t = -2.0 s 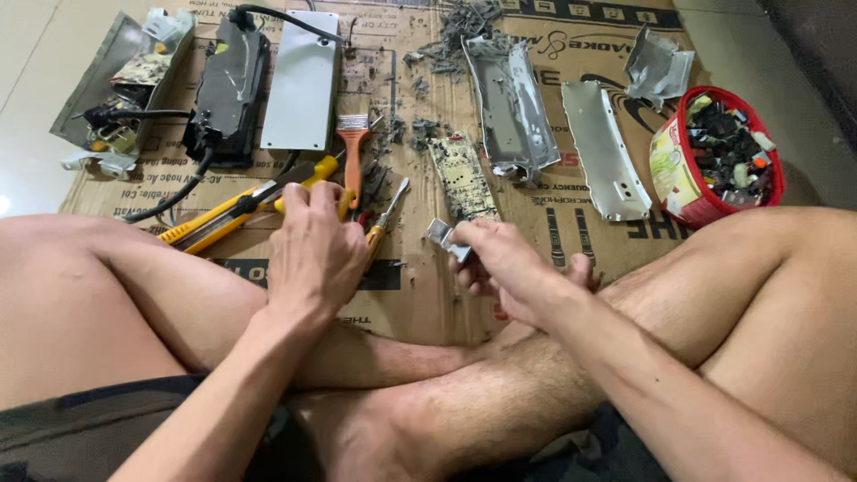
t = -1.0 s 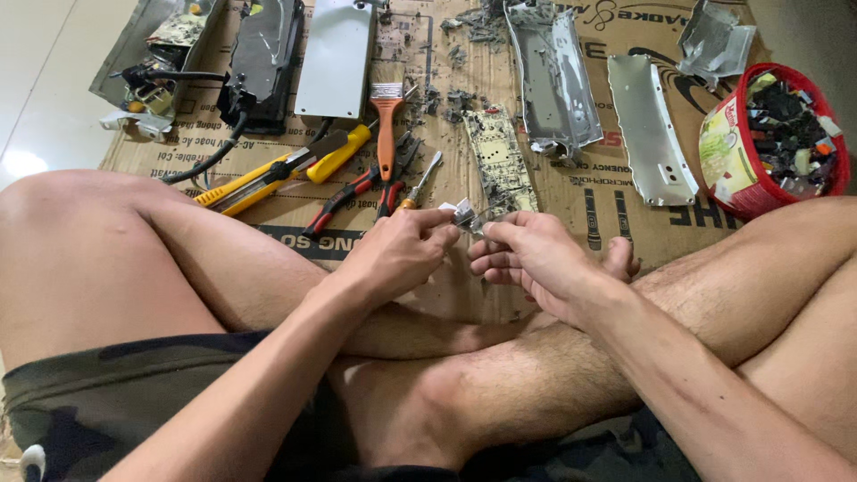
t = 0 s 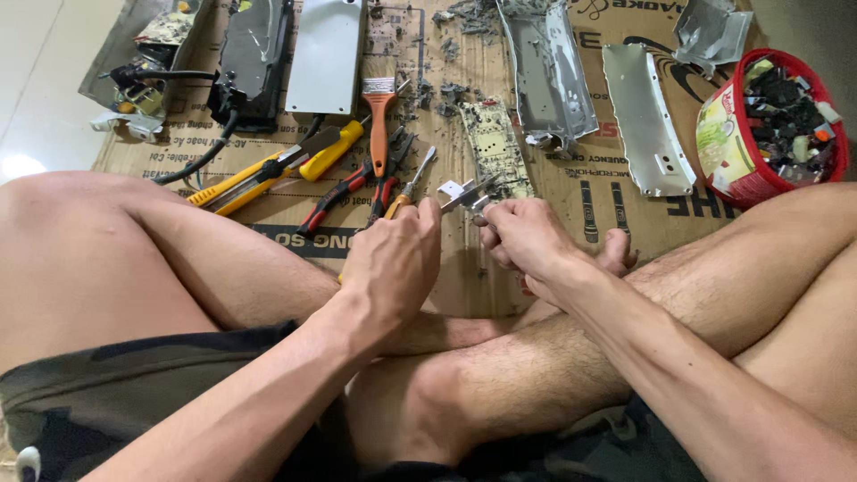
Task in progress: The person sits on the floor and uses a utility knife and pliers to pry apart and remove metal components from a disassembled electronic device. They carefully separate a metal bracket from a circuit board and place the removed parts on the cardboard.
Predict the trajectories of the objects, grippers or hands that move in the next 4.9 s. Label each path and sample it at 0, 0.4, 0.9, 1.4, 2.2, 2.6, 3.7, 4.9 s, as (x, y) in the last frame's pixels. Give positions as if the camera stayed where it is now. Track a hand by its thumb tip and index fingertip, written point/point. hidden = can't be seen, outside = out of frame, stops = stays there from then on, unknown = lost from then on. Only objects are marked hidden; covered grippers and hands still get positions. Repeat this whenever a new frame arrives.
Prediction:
yellow-handled knife: (428, 218) (421, 209) (420, 221) (417, 218) (377, 211) (367, 202) (334, 212) (289, 221)
small metal bracket: (470, 202) (465, 196) (464, 197) (469, 196) (449, 218) (447, 231) (453, 230) (457, 229)
left hand: (416, 234)/(422, 227) (424, 220)/(424, 234) (411, 239)/(417, 229) (410, 229)/(419, 217) (424, 211)/(410, 205) (410, 198)/(411, 193) (412, 200)/(391, 220) (381, 199)/(361, 211)
right hand: (488, 208)/(479, 221) (486, 212)/(480, 231) (487, 207)/(477, 224) (489, 207)/(483, 219) (450, 242)/(458, 267) (462, 217)/(453, 218) (460, 236)/(460, 221) (479, 246)/(476, 220)

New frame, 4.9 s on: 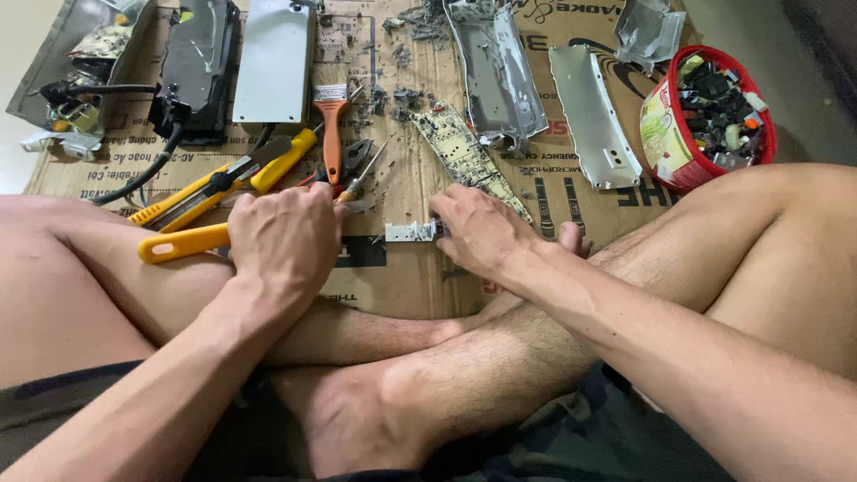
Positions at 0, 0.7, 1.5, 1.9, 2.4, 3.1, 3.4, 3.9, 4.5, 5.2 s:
yellow-handled knife: (241, 233) (292, 244) (312, 294) (327, 315) hidden hidden hidden hidden hidden hidden
small metal bracket: (419, 232) (419, 231) (414, 233) (415, 228) (419, 228) (419, 229) (412, 230) (351, 205) (223, 173) outside
left hand: (337, 205)/(318, 218) (374, 233)/(364, 238) (379, 254)/(380, 274) (400, 259)/(391, 268) (410, 250)/(397, 259) (406, 250)/(401, 258) (400, 243)/(401, 261) (350, 227)/(340, 234) (207, 188)/(222, 215) outside
right hand: (442, 248)/(437, 222) (443, 241)/(437, 227) (444, 240)/(433, 229) (442, 241)/(438, 231) (443, 239)/(437, 228) (442, 241)/(438, 226) (428, 248)/(426, 227) (366, 220)/(363, 195) (238, 194)/(229, 155) outside

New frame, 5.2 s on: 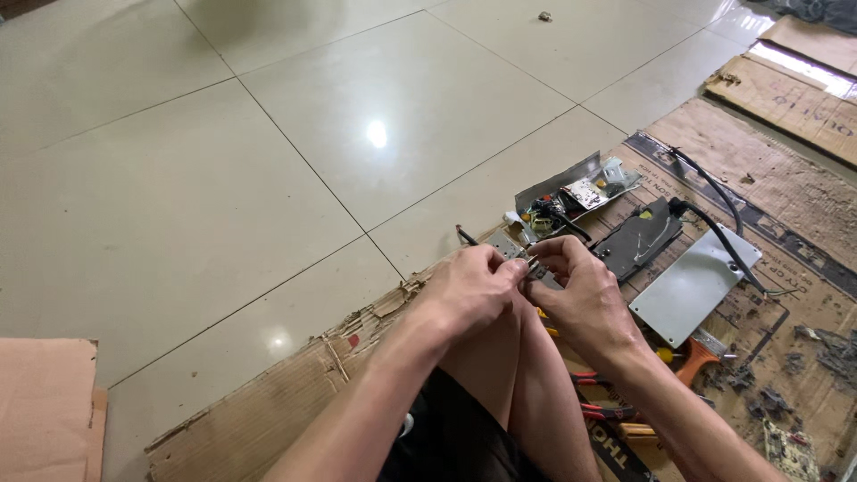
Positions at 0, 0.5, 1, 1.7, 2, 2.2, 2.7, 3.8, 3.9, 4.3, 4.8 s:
left hand: (518, 261)/(511, 280) (529, 262)/(520, 269) (529, 254)/(519, 266) (534, 257)/(525, 274) (533, 257)/(521, 275) (533, 256)/(522, 274) (534, 257)/(523, 274) (542, 260)/(529, 276) stops

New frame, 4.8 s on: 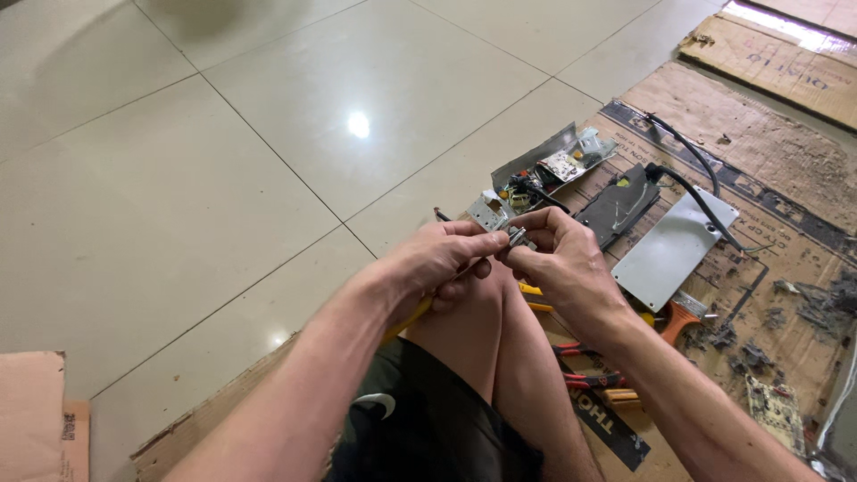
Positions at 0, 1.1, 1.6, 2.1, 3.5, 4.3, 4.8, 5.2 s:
yellow-handled knife: (427, 301) (596, 458) hidden hidden outside hidden hidden hidden
small metal bracket: (505, 228) (743, 443) (738, 473) (729, 463) (728, 468) (696, 455) (702, 462) (706, 470)
left hand: (510, 234)/(500, 251) (734, 452)/(712, 456) (730, 481)/outside (733, 479)/(701, 481) (722, 463)/(701, 481) outside/(654, 458) (676, 469)/(658, 464) (683, 470)/(669, 467)
right hand: (514, 257)/(508, 226) (739, 470)/(747, 443) outside/(735, 480) outside/(727, 477) outside outside outside outside

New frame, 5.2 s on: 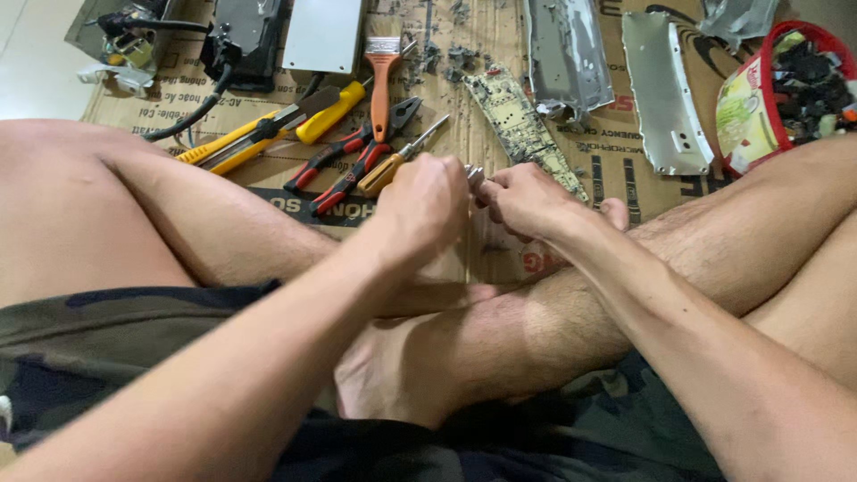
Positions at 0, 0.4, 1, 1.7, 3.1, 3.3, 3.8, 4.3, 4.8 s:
yellow-handled knife: hidden hidden hidden hidden (377, 219) (363, 221) (372, 232) (358, 209) (381, 211)
left hand: (454, 191)/(450, 200) (452, 205)/(441, 207) (451, 190)/(453, 197) (454, 208)/(444, 208) (447, 201)/(435, 207) (451, 185)/(439, 201) (457, 190)/(449, 203) (439, 203)/(440, 223) (433, 206)/(436, 216)
right hand: (489, 192)/(490, 216) (486, 191)/(489, 215) (483, 194)/(493, 225) (480, 195)/(489, 224) (481, 198)/(490, 219) (486, 201)/(491, 224) (491, 201)/(495, 219) (473, 213)/(485, 222) (493, 187)/(485, 194)

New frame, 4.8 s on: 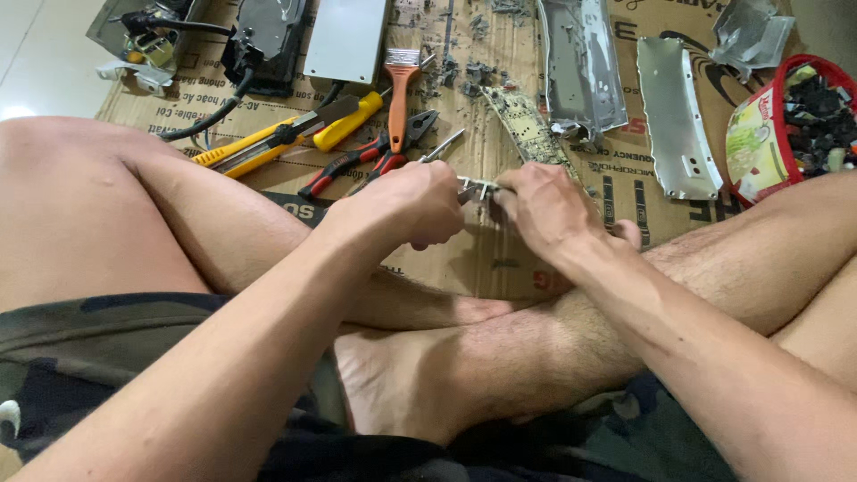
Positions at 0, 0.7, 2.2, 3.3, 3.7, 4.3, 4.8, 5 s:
yellow-handled knife: (395, 221) (376, 243) (374, 215) (420, 212) (421, 213) (399, 272) (407, 268) (401, 280)
small metal bracket: (479, 189) (506, 160) (475, 175) (472, 167) (468, 155) (463, 163) (466, 158) (462, 169)
left hand: (448, 219)/(449, 229) (446, 192)/(439, 204) (494, 174)/(466, 213) (468, 201)/(465, 225) (466, 181)/(458, 209) (470, 185)/(472, 207) (469, 189)/(475, 204) (461, 198)/(471, 216)
right hand: (506, 202)/(497, 209) (511, 204)/(507, 185) (498, 209)/(495, 198) (486, 184)/(482, 199) (482, 179)/(479, 176) (483, 184)/(479, 151) (485, 180)/(478, 146) (481, 189)/(477, 156)

